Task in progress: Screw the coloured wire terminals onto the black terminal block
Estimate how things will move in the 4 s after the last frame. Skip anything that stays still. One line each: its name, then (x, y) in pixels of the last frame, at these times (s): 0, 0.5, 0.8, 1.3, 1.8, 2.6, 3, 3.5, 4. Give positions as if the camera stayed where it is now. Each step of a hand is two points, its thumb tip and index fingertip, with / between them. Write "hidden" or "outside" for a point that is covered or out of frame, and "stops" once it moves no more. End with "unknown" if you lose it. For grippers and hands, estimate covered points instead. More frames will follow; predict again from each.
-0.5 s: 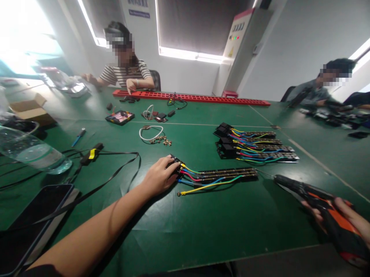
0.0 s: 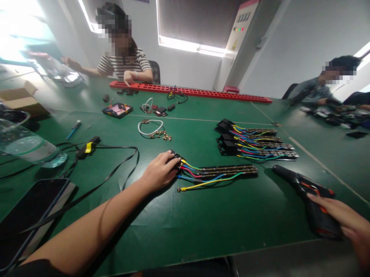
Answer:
black and orange cordless drill: (312, 199) (292, 179) stops
yellow wire with ring terminal: (204, 184) (204, 184) (193, 188) (184, 191) (185, 193) (190, 165) stops
left hand: (175, 170)/(180, 160) (165, 168)/(176, 162) (165, 169)/(175, 162) (166, 165)/(176, 162) (165, 169)/(176, 161) (173, 170)/(177, 161) stops

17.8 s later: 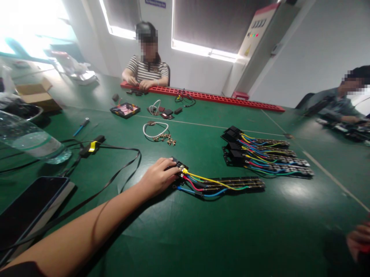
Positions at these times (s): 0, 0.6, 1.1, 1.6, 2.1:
black and orange cordless drill: hidden hidden (268, 183) (253, 193) (245, 188)

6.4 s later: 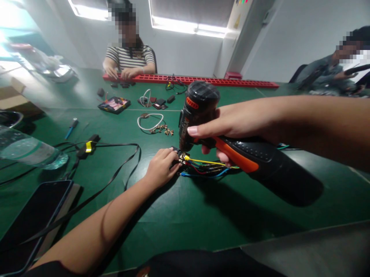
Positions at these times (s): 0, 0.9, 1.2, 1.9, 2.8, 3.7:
right hand: (184, 137)/(195, 147) (190, 145)/(194, 154) (189, 148)/(198, 153) (191, 150)/(200, 154) stops

